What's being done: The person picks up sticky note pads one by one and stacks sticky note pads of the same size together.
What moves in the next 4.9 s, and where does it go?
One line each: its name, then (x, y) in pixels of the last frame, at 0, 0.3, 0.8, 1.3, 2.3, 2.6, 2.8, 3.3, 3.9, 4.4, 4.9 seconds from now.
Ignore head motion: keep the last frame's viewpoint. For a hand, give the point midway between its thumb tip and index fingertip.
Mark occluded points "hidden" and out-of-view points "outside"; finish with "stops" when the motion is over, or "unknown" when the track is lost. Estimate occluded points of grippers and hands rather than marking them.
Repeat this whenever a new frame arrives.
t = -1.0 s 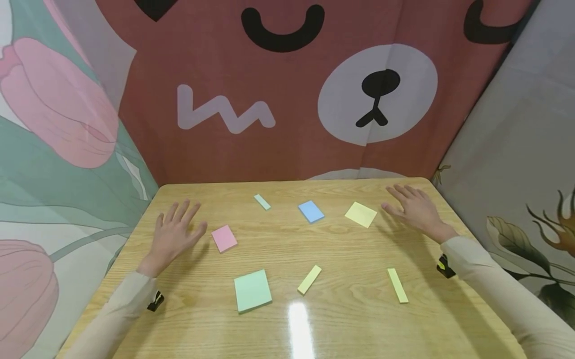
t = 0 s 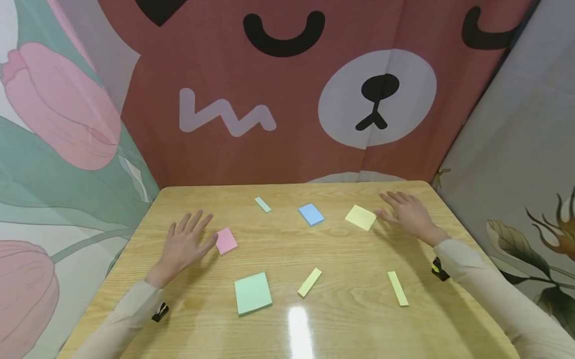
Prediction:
left hand: (215, 227) (218, 228) (221, 231) (224, 236) (235, 245) (237, 247) (238, 249) (242, 255) (249, 262) (256, 269) (257, 280)
right hand: (382, 205) (381, 206) (375, 208) (372, 212) (366, 214) (365, 215) (364, 216) stops

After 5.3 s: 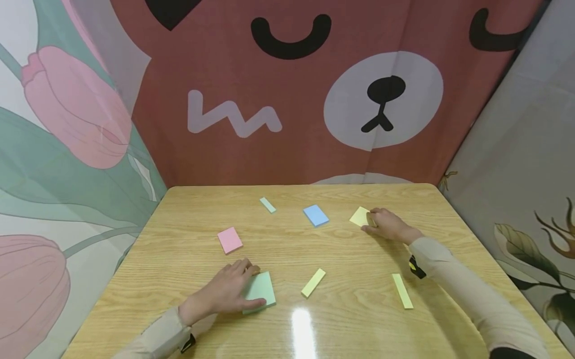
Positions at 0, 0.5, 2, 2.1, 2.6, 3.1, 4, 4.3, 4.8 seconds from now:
green square sticky note pad: (257, 292) (257, 291) (258, 290) (258, 290) (259, 289) (260, 287) (264, 281) (265, 278) (267, 275)
left hand: (264, 286) (264, 289) (265, 293) (265, 293) (266, 291) (267, 288) (270, 281) (270, 279) (273, 276)

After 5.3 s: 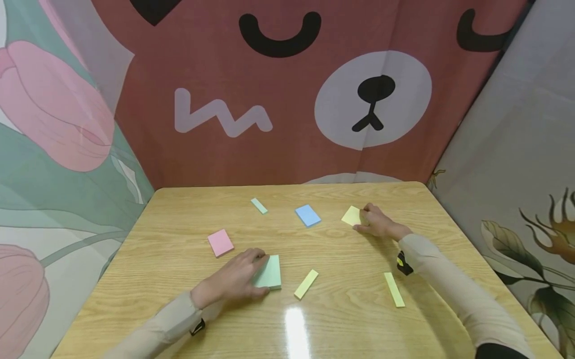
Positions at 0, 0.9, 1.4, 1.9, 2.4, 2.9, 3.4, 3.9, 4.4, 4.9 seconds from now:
green square sticky note pad: (265, 272) (270, 263) (275, 261) stops
left hand: (270, 273) (276, 264) (280, 262) (280, 261) (271, 261) (266, 262) stops

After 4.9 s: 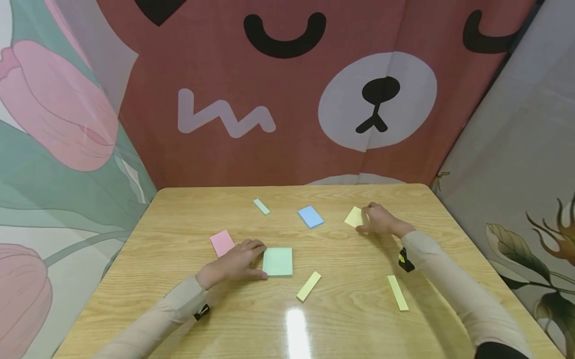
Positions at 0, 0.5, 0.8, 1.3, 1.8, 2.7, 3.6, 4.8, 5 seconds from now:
yellow square sticky note pad: (359, 219) (359, 220) (358, 220) (357, 220) (358, 221) (355, 220) (353, 222) (343, 222) (343, 221)
right hand: (362, 221) (362, 220) (362, 217) (361, 215) (363, 213) (364, 213) (361, 213) (352, 214) (351, 214)

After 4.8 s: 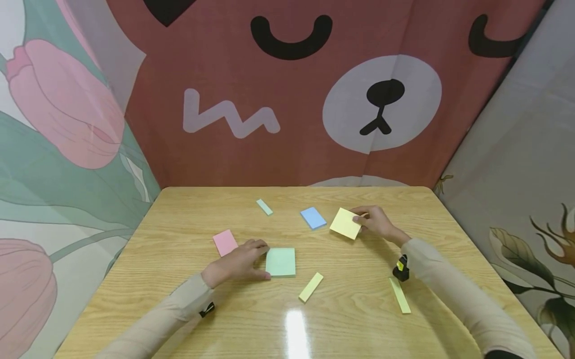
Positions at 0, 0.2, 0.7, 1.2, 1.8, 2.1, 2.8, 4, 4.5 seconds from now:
yellow square sticky note pad: (346, 223) (346, 223) (343, 226) (341, 225) (338, 226) (336, 226) (332, 228) (326, 230) (323, 234)
right hand: (355, 216) (354, 216) (351, 218) (348, 217) (346, 217) (343, 217) (340, 219) (333, 221) (329, 224)

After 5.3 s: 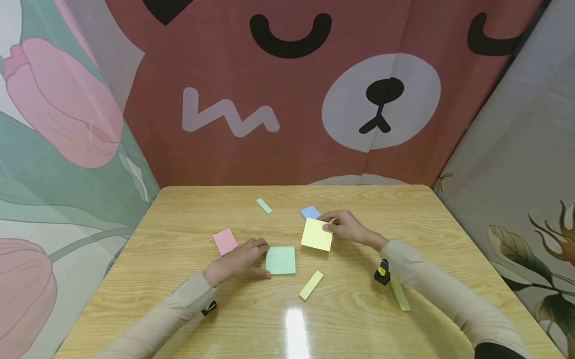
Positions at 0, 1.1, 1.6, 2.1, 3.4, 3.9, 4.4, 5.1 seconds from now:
yellow square sticky note pad: (317, 234) (309, 239) (304, 242) (300, 247) (290, 257) (288, 257) (288, 258) (284, 259)
right hand: (323, 224) (314, 229) (309, 232) (304, 237) (297, 247) (296, 247) (298, 253) (295, 254)

